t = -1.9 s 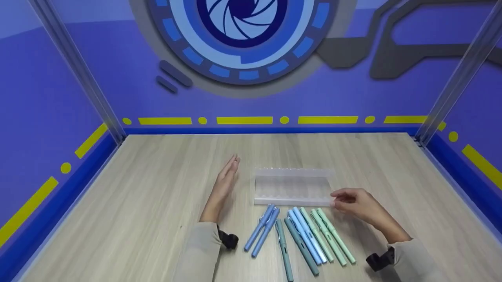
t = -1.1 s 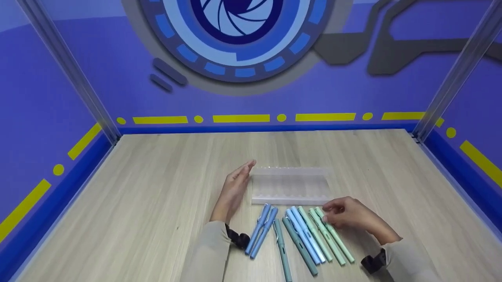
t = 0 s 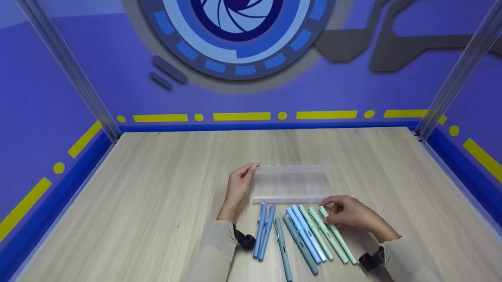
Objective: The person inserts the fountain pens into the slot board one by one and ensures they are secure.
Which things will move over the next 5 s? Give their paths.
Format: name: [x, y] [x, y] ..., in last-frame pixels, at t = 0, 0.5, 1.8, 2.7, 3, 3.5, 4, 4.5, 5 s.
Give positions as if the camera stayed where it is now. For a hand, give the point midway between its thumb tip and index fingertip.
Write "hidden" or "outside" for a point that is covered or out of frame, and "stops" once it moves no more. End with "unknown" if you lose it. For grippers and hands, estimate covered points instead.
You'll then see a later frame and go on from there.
mint green fountain pen: [337, 234] [339, 232] [334, 187] [330, 172] stops
right hand: [324, 216] [327, 211] [333, 167] [333, 155] [332, 155] [330, 159] [330, 160] [332, 160] [338, 163]

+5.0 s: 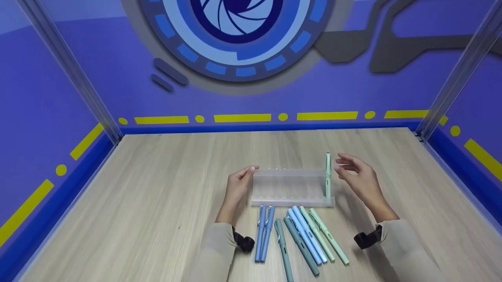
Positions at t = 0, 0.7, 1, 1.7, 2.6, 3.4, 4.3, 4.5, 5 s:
mint green fountain pen: [329, 236] [329, 236] [329, 236] [329, 236] [332, 237] [333, 233] [328, 210] [326, 201] [324, 182]
right hand: [339, 163] [326, 194] [321, 208] [317, 219] [315, 219] [320, 213] [322, 190] [324, 181] [328, 164]

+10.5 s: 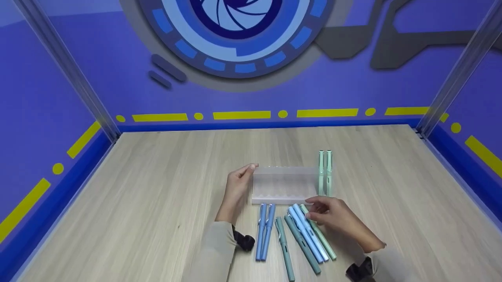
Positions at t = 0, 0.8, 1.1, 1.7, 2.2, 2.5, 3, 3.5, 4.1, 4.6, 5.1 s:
mint green fountain pen: [318, 232] [319, 232] [321, 233] [321, 236] [321, 238] [321, 238] [322, 236] [320, 226] [318, 194] [317, 177] [315, 175]
right hand: [308, 212] [308, 215] [309, 216] [309, 217] [309, 218] [308, 218] [313, 214] [314, 204] [318, 175] [322, 161] [321, 162]

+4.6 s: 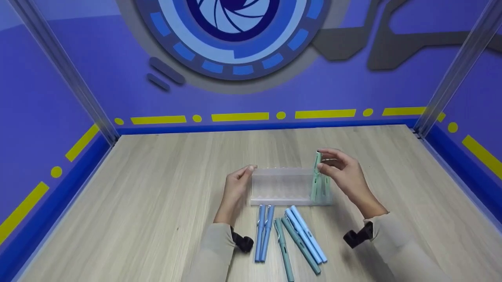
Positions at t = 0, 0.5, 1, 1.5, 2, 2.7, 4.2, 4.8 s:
right hand: [320, 162] [319, 162] [316, 165] [316, 164] [315, 163] [312, 160] [312, 161] [304, 187]

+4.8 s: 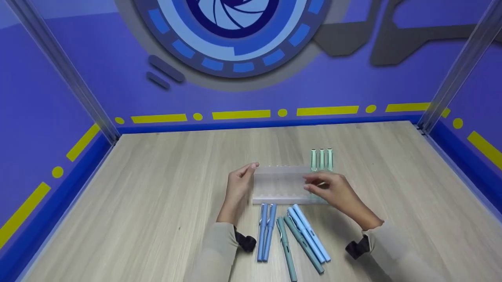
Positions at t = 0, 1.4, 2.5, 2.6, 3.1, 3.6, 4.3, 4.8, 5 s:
light blue fountain pen: [311, 233] [312, 234] [319, 234] [321, 234] [321, 232] [321, 235] [319, 229] [317, 221] [316, 217]
right hand: [307, 186] [303, 214] [308, 213] [307, 214] [303, 217] [303, 216] [307, 209] [308, 199] [309, 196]

